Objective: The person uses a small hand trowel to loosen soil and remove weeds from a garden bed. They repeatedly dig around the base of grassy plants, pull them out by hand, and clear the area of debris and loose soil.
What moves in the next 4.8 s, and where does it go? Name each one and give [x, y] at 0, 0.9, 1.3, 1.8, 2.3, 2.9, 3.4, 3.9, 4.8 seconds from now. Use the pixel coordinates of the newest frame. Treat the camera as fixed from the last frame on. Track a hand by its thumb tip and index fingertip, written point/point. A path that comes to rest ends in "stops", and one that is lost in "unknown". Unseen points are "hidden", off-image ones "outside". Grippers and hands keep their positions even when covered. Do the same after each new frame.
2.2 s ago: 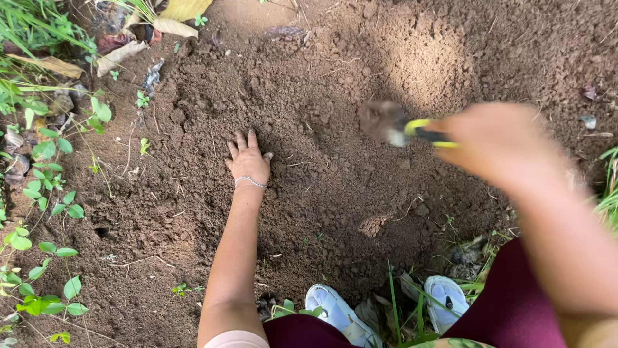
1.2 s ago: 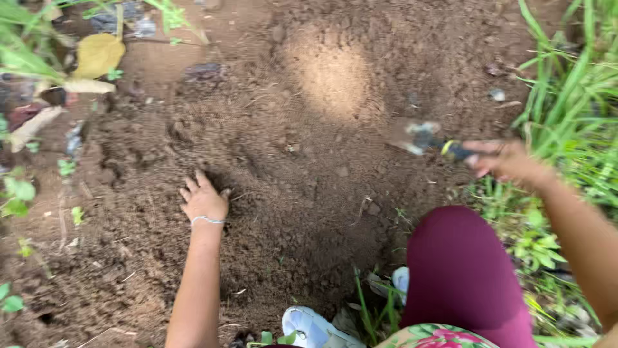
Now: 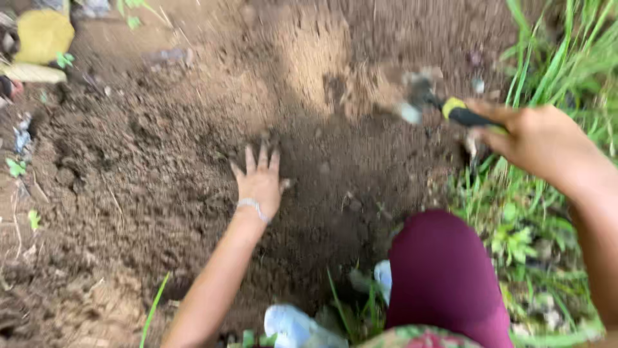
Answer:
hand trowel with black and yellow handle: [435, 102] [381, 148] [400, 159] [431, 145] [438, 176] [416, 190] [412, 199] [414, 144] [400, 216]
left hand: [288, 180]/[274, 146] [278, 176]/[285, 151] [285, 199]/[278, 166] [299, 220]/[280, 189] [394, 192]/[400, 200] [391, 189]/[393, 191] [381, 187]/[376, 191] [339, 188]/[322, 179] [363, 201]/[356, 202]
right hand: [480, 141]/[475, 108] [410, 182]/[392, 154] [434, 195]/[418, 165] [479, 172]/[464, 145] [468, 186]/[457, 179] [445, 217]/[434, 200] [442, 230]/[430, 205] [448, 174]/[425, 150] [436, 239]/[420, 220]

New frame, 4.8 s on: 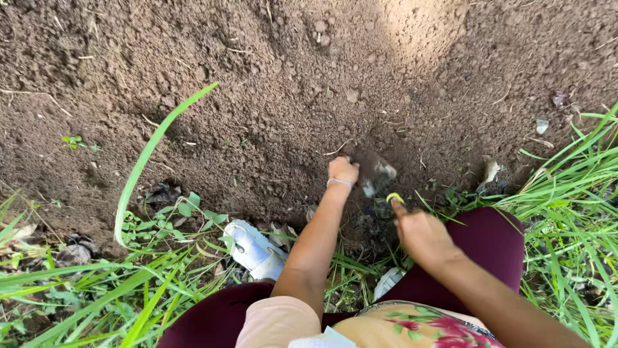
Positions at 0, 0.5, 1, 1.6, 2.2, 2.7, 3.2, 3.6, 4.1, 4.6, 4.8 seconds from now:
hand trowel with black and yellow handle: [383, 186] [369, 187] [393, 147] [370, 194] [361, 185] [361, 165] [352, 187] [329, 190] [334, 198] [335, 165] [342, 121]
left hand: [358, 163]/[351, 161] [339, 150]/[323, 144] [315, 101]/[310, 87] [344, 179]/[344, 183] [334, 169]/[329, 174] [330, 121]/[317, 123] [308, 159]/[318, 169] [314, 176]/[309, 186] [306, 175]/[304, 179] [295, 132]/[286, 125] [280, 86]/[275, 79]
right hand: [400, 222]/[398, 200] [376, 226]/[380, 192] [414, 188]/[394, 157] [406, 230]/[401, 200] [381, 217]/[380, 194] [376, 205]/[378, 174] [384, 217]/[374, 187] [348, 212]/[344, 197] [354, 232]/[348, 207] [357, 199]/[354, 169] [372, 171]/[358, 140]

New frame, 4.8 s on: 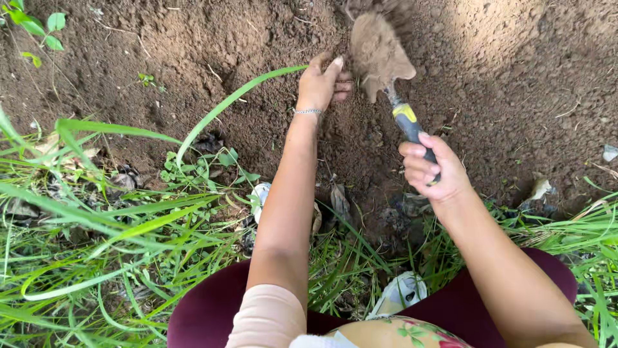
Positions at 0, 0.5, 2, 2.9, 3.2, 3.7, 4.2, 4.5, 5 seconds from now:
hand trowel with black and yellow handle: [392, 95] [343, 178] [358, 95] [316, 166] [322, 183] [323, 168] [329, 146] [301, 171] [314, 180]
left hand: [338, 57]/[334, 53] [316, 171]/[311, 176] [243, 81]/[240, 78] [293, 160]/[286, 168] [293, 165]/[283, 168] [294, 144]/[288, 147] [268, 121]/[268, 127] [281, 169]/[282, 179] [274, 171]/[276, 175]
right hand: [412, 148]/[404, 119] [369, 202]/[358, 179] [385, 136]/[375, 102] [338, 188]/[331, 170] [342, 214]/[338, 192] [341, 197]/[340, 175] [353, 182]/[352, 155] [320, 191]/[313, 174] [337, 210]/[328, 190]

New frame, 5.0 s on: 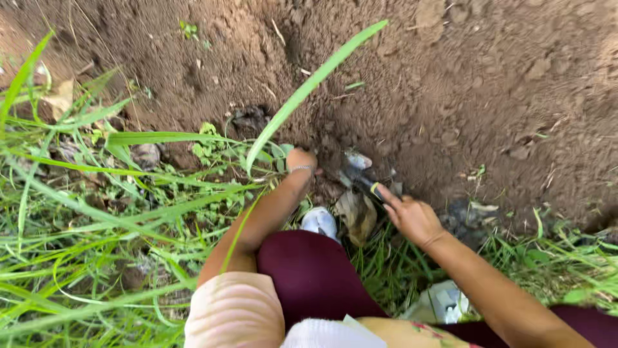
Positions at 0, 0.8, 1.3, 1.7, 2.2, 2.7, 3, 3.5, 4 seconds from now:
hand trowel with black and yellow handle: [365, 178] [387, 81] [371, 164] [359, 182] [358, 169] [403, 103] [381, 140] [334, 129] [362, 123]
thin pale root strand: hidden hidden [337, 122] [337, 122] [337, 122] [337, 122] [275, 29] outside [297, 60]
left hand: [312, 157]/[313, 162] [304, 34]/[298, 8] [299, 145]/[288, 136] [324, 162]/[338, 150] [318, 157]/[330, 152] [313, 21]/outside [290, 44]/[264, 18] outside [283, 57]/[292, 51]
right hand: [388, 214]/[381, 191] [427, 117]/[403, 98] [410, 197]/[393, 171] [378, 214]/[373, 188] [381, 199]/[373, 179] [413, 154]/[417, 116] [406, 183]/[405, 153] [357, 163]/[354, 137] [387, 175]/[380, 142]

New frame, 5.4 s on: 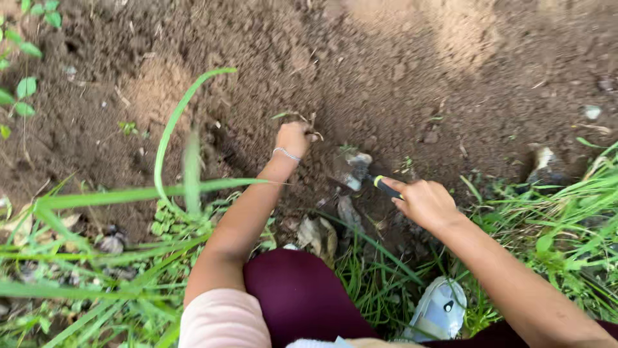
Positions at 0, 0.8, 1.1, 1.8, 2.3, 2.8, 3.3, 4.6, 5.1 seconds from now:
hand trowel with black and yellow handle: [365, 175] [477, 144] [445, 151] [499, 171] [449, 157] [475, 142] [462, 139] [496, 137] [480, 126]
thin pale root strand: [309, 129] [295, 93] [363, 64] [390, 108] [379, 120] [370, 115] [354, 132] [336, 139] [363, 118]
left hand: [316, 138]/[312, 131] [302, 101]/[299, 96] [359, 73]/[356, 66] [397, 117]/[392, 112] [388, 126]/[385, 121] [381, 125]/[379, 120] [368, 139]/[366, 136] [351, 156]/[347, 150] [380, 127]/[379, 124]
right hand: [400, 205]/[386, 181] [479, 175]/[491, 155] [428, 182]/[444, 156] [502, 209]/[515, 174] [430, 174]/[445, 159] [437, 154]/[481, 141] [454, 135]/[461, 136] [480, 143]/[507, 134] [452, 135]/[489, 131]

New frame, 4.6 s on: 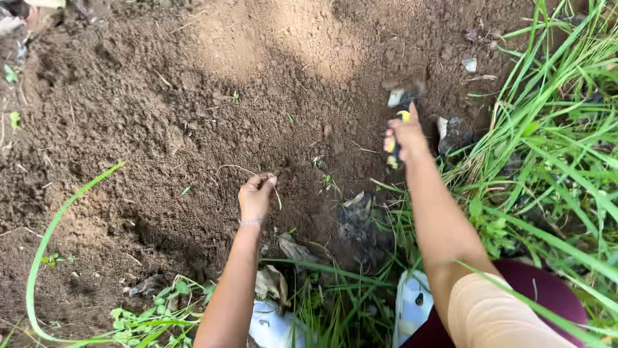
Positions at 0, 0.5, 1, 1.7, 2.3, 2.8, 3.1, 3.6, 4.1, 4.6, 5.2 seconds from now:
hand trowel with black and yellow handle: [404, 111] [360, 124] [355, 149] [347, 118] [389, 131] [350, 110] [329, 87] [414, 97] [344, 77] [405, 81] [369, 80]
thin pale root strand: [258, 175] [269, 150] [262, 149] [254, 146] [260, 149] [264, 147] [256, 129] [265, 148] [261, 146] [286, 116] [263, 115]
left hand: [275, 187]/[271, 181] [284, 153]/[284, 150] [273, 150]/[271, 147] [270, 150]/[271, 147] [274, 150]/[272, 146] [283, 152]/[283, 151] [271, 135]/[265, 128] [275, 151]/[272, 148] [276, 151]/[274, 147] [297, 123]/[294, 116] [276, 123]/[272, 119]
right hand: [390, 124]/[414, 104] [337, 144]/[374, 123] [343, 148]/[350, 151] [340, 148]/[359, 112] [378, 146]/[387, 124] [340, 134]/[359, 99] [339, 131]/[341, 82] [404, 100]/[410, 94] [350, 110]/[361, 61] [396, 81]/[399, 83] [365, 110]/[378, 68]

